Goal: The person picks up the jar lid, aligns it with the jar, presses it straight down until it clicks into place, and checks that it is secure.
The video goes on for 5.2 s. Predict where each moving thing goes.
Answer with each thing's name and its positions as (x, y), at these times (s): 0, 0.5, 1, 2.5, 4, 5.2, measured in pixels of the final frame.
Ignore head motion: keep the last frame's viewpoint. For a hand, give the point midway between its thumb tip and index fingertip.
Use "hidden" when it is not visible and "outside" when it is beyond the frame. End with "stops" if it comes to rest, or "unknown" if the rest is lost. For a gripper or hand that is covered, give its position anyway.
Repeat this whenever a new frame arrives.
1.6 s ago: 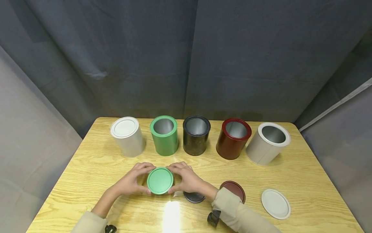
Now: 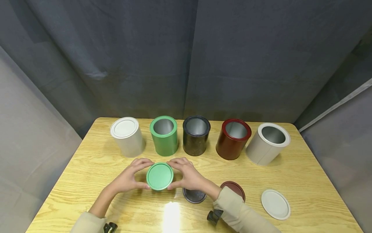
green round lid: (160, 176) (159, 174) (160, 171) (159, 162) (159, 153) (159, 143)
left hand: (159, 174) (158, 172) (157, 169) (158, 162) (157, 154) (159, 144)
right hand: (173, 173) (172, 172) (172, 169) (172, 161) (172, 152) (172, 143)

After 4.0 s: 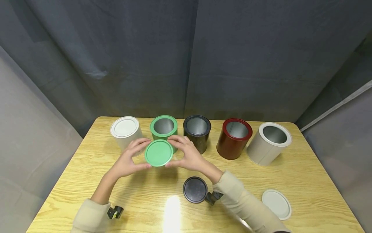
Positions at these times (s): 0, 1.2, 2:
green round lid: (159, 153) (159, 143) (160, 135)
left hand: (157, 153) (159, 143) (160, 135)
right hand: (172, 152) (172, 143) (173, 135)

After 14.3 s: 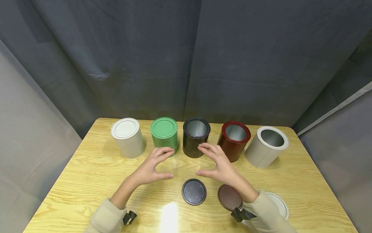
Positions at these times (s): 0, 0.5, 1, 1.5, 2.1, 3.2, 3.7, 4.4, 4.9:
left hand: (180, 162) (183, 168) (186, 172) (189, 178) (190, 183) (192, 186) stops
right hand: (202, 159) (207, 166) (210, 172) (209, 179) (208, 184) (205, 188) stops

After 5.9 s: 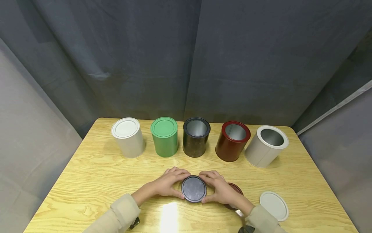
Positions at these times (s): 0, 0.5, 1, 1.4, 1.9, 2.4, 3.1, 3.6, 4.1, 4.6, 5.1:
black round lid: (194, 188) (194, 187) (194, 185) (194, 183) (194, 180) (195, 177) (196, 171) (196, 166) (196, 160) (197, 156) (197, 152)
left hand: (194, 184) (194, 183) (194, 181) (192, 178) (192, 176) (192, 173) (194, 168) (193, 163) (193, 158) (193, 154) (194, 150)
right hand: (204, 186) (205, 185) (205, 183) (205, 181) (206, 178) (207, 175) (208, 170) (207, 165) (208, 160) (208, 155) (209, 151)

